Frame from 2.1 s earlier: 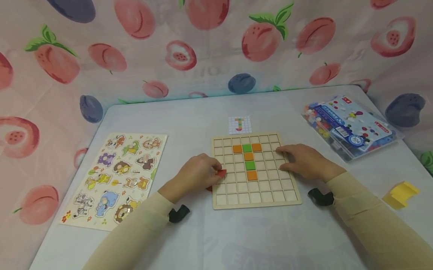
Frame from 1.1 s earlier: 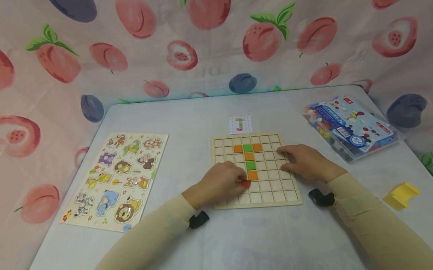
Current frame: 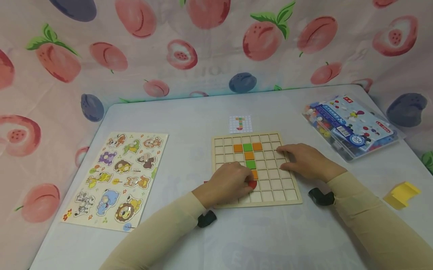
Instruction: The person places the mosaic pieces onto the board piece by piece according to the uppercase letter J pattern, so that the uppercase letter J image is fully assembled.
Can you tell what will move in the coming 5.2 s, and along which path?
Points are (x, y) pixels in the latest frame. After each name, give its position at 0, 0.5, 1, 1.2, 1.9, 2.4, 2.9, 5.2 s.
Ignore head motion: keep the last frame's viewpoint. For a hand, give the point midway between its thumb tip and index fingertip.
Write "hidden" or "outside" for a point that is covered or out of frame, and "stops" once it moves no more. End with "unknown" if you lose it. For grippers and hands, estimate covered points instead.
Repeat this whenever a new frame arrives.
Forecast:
left hand: (253, 185) (253, 185) (253, 185) (253, 185) (245, 180) (231, 176) (219, 178) (214, 178)

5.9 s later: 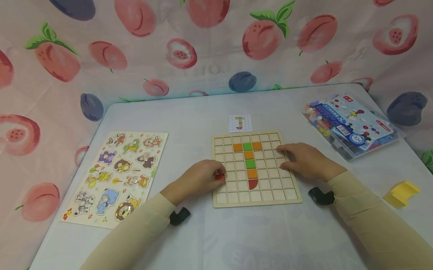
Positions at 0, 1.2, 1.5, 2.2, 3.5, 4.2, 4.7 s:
red quarter-circle mosaic piece: (221, 177) (233, 183) (235, 184) (239, 185) (243, 184) stops
left hand: (225, 179) (239, 184) (240, 185) stops

